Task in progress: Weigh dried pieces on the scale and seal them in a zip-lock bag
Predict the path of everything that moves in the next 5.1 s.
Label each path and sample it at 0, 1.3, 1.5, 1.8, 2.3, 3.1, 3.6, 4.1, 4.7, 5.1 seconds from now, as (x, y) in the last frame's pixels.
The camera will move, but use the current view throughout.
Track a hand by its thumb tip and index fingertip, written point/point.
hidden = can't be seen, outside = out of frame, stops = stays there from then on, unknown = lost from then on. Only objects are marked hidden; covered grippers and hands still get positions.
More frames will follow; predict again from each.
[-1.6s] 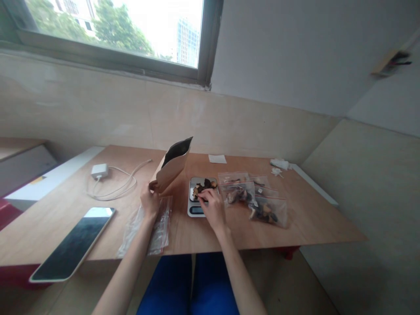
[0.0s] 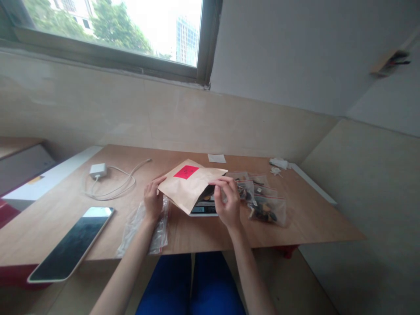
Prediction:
kraft paper pouch with red label: (189, 185) (193, 198) (192, 199) (193, 199) (191, 192) (176, 168) (169, 164) (171, 166) (173, 166) (182, 169)
left hand: (162, 186)/(166, 179) (161, 190)/(164, 182) (161, 190)/(164, 182) (163, 190)/(166, 181) (163, 187)/(164, 179) (153, 187)/(153, 180) (158, 183)/(156, 183) (159, 183)/(157, 183) (160, 183)/(159, 182) (161, 187)/(163, 182)

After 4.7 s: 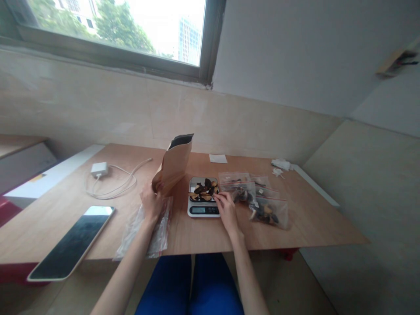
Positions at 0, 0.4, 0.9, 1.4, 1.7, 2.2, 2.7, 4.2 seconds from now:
kraft paper pouch with red label: (174, 166) (183, 169) (194, 183) (194, 184) (179, 169) (162, 163) stops
clear zip-lock bag: hidden hidden hidden hidden hidden hidden (151, 227) (176, 190)
left hand: (160, 183)/(159, 182) (162, 187)/(164, 182) (166, 189)/(166, 180) (166, 188)/(167, 180) (160, 186)/(161, 181) (160, 185)/(152, 178) (148, 186)/(146, 182) (168, 200)/(171, 181)
right hand: (217, 197)/(212, 194) (228, 192)/(224, 184) (225, 192)/(219, 189) (213, 188)/(210, 195) (220, 184)/(211, 183) (186, 218)/(181, 222) (169, 232)/(165, 231) (229, 210)/(216, 202)

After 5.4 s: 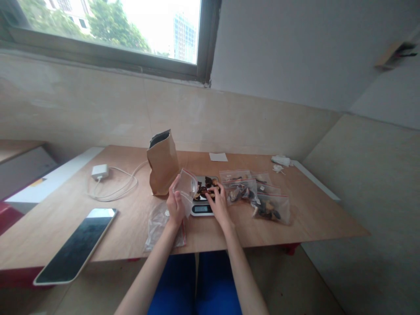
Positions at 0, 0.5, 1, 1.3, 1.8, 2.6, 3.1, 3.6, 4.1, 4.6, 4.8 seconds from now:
bunch of brown dried pieces: (207, 188) (209, 187) (212, 184) (209, 177) (191, 181) (181, 197) hidden hidden hidden hidden hidden
handful of dark dried pieces: hidden (200, 191) (200, 191) (200, 191) (199, 190) (198, 189) (196, 189) (197, 188) (202, 185) (206, 176) (200, 170)
left hand: (176, 192)/(178, 178) (176, 191)/(178, 178) (177, 191)/(177, 177) (176, 191)/(177, 177) (180, 192)/(179, 177) (169, 191)/(170, 177) (170, 190)/(171, 178) (170, 190)/(172, 177) (170, 190)/(172, 177) (172, 190)/(174, 177) (174, 190)/(175, 178)
right hand: (208, 193)/(208, 191) (211, 189)/(210, 190) (217, 181)/(216, 182) (214, 170)/(212, 173) (191, 174)/(193, 175) (198, 184)/(196, 179) (191, 190)/(192, 189) (190, 191)/(193, 191) (202, 176)/(197, 187) (215, 165)/(207, 171) (210, 160)/(199, 166)

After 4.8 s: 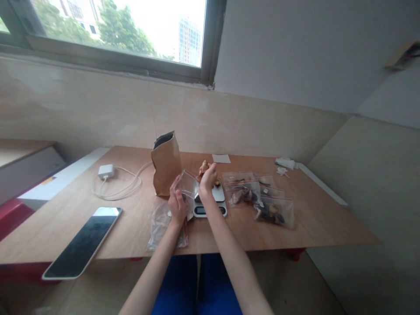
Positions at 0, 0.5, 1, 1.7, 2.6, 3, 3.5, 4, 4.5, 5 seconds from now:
handful of dark dried pieces: (203, 171) (188, 184) hidden hidden hidden hidden hidden hidden hidden hidden
dark and orange dried pieces: (217, 184) (217, 184) (217, 184) (217, 184) (217, 184) (214, 184) (211, 185) (212, 183) (192, 177) (189, 188)
right hand: (213, 162)/(203, 167) (196, 167)/(187, 175) (199, 217)/(196, 209) (206, 175)/(203, 172) (193, 220)/(189, 220) (199, 185)/(196, 181) (209, 185)/(207, 179) (209, 183)/(205, 179) (190, 176)/(186, 174) (198, 183)/(197, 179)

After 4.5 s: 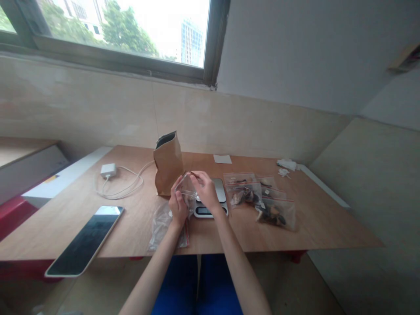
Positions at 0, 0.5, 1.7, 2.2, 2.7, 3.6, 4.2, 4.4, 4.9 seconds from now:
clear zip-lock bag: (188, 192) (187, 192) (211, 204) (214, 217) (212, 224) (210, 227) (212, 226) stops
bunch of brown dried pieces: hidden hidden (217, 211) (213, 221) (210, 229) (209, 232) (209, 230) stops
dark and orange dried pieces: (194, 177) (191, 188) hidden hidden hidden hidden hidden hidden hidden
left hand: (178, 192)/(180, 179) (176, 192)/(179, 179) (186, 179)/(190, 180) (197, 204)/(201, 207) (193, 210)/(193, 209) (191, 214)/(189, 213) (196, 216)/(196, 215) stops
right hand: (192, 176)/(188, 174) (199, 183)/(198, 179) (224, 201)/(216, 199) (238, 207)/(226, 208) (236, 211)/(230, 210) (236, 214)/(232, 215) (231, 216)/(229, 214) stops

